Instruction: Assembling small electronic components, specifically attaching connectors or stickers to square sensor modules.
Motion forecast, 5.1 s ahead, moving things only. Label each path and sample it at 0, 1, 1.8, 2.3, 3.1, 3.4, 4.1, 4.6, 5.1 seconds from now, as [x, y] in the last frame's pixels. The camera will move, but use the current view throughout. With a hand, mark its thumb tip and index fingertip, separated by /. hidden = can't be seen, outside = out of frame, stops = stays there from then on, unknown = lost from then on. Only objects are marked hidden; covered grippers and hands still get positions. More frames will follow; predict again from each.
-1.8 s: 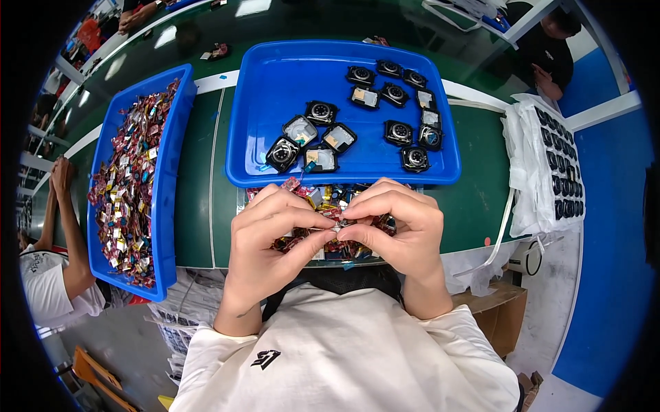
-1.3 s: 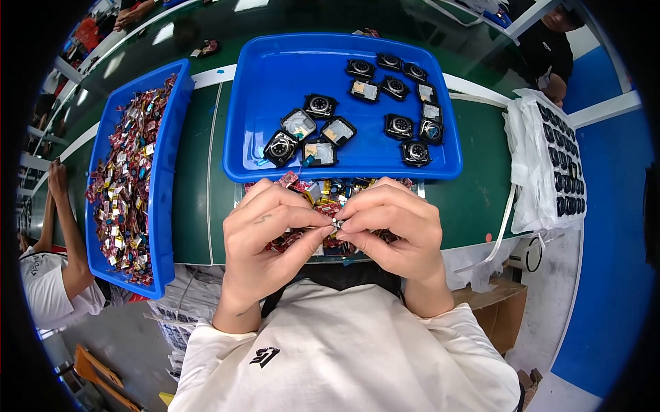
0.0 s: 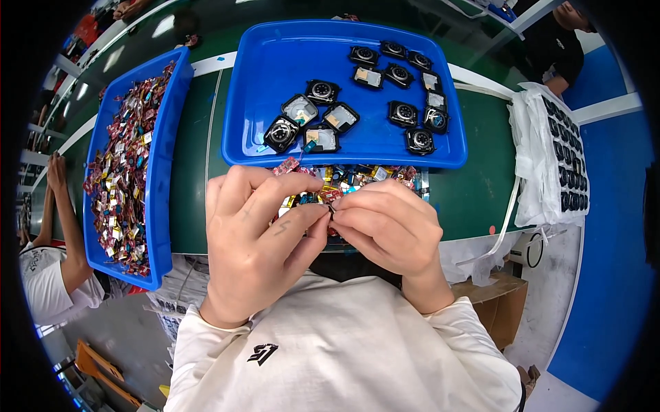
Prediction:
small red circuit board with wired speaker and battery: [331, 210] [332, 224] [331, 236] [330, 246] [332, 215] [319, 205] [334, 179] [333, 185] [357, 195]
black square smartwatch sensor housing: [403, 113] [403, 113] [403, 113] [403, 113] [407, 112] [393, 153] [343, 192] [340, 195] [359, 187]
left hand: [312, 219]/[314, 210] [319, 218]/[320, 193] [327, 232]/[332, 201] [327, 237]/[335, 209] [323, 214]/[321, 208] [329, 215]/[328, 211] [328, 187]/[328, 195] [321, 189]/[322, 196] [347, 204]/[343, 199]
right hand: [335, 220]/[348, 211] [328, 228]/[345, 223] [327, 244]/[343, 238] [329, 245]/[346, 238] [400, 120]/[399, 90] [412, 156]/[396, 104] [354, 218]/[356, 162] [352, 220]/[356, 169] [365, 192]/[372, 170]

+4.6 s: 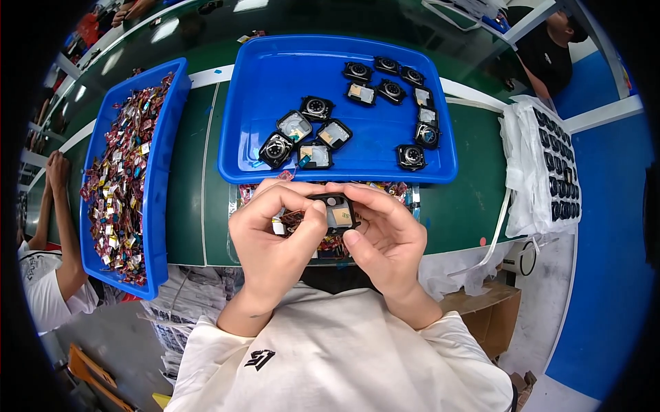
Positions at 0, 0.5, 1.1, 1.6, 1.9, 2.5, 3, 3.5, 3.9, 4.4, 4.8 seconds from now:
small red circuit board with wired speaker and battery: [326, 204] [349, 215] [351, 221] [339, 214] [364, 88] [371, 35] [359, 28] stops
black square smartwatch sensor housing: [333, 212] [352, 206] [370, 209] [365, 217] [375, 91] [382, 36] [361, 30] stops
small red circuit board with wired speaker and battery: hidden hidden [279, 182] [279, 182] [279, 182] [280, 184] [307, 208] [325, 216] [328, 224] [332, 226] [332, 250]
left hand: [315, 205]/[316, 211] [340, 219]/[336, 215] [334, 233]/[327, 223] [334, 224]/[314, 212] [307, 222]/[292, 222] [270, 205]/[259, 189] [308, 217]/[305, 198] [314, 225]/[318, 215] [323, 232]/[315, 218] [334, 240]/[328, 229] [330, 247]/[326, 242]
right hand: [345, 235]/[348, 186] [357, 208]/[364, 187] [357, 209]/[363, 192] [350, 225]/[358, 208] [376, 82]/[373, 69] [378, 29]/[384, 28] [381, 209]/[379, 177] [344, 223]/[346, 213] [350, 223]/[344, 211] [350, 223]/[348, 204] [349, 254]/[353, 248]

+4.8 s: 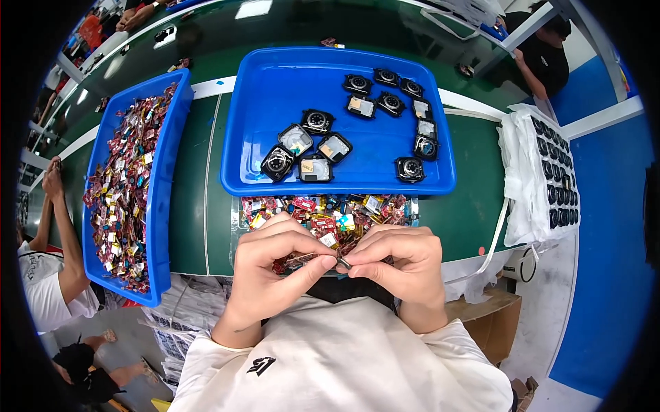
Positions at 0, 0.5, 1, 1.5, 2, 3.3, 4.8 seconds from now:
small red circuit board with wired speaker and battery: [332, 261] [335, 258] [307, 237] [306, 239] [329, 248] [318, 219] [331, 225]
black square smartwatch sensor housing: [409, 169] [409, 169] [409, 169] [423, 171] [383, 209] [347, 218] [355, 213]
left hand: [331, 258]/[327, 254] [331, 259]/[328, 253] [307, 239]/[304, 234] [310, 241]/[306, 238] [336, 247]/[334, 243] [336, 218]/[336, 212] [335, 234]/[335, 220]
right hand: [349, 265]/[353, 259] [349, 257]/[350, 253] [383, 201]/[385, 197] [396, 179]/[415, 165] [404, 188]/[375, 197] [356, 235]/[345, 186] [358, 219]/[360, 201]

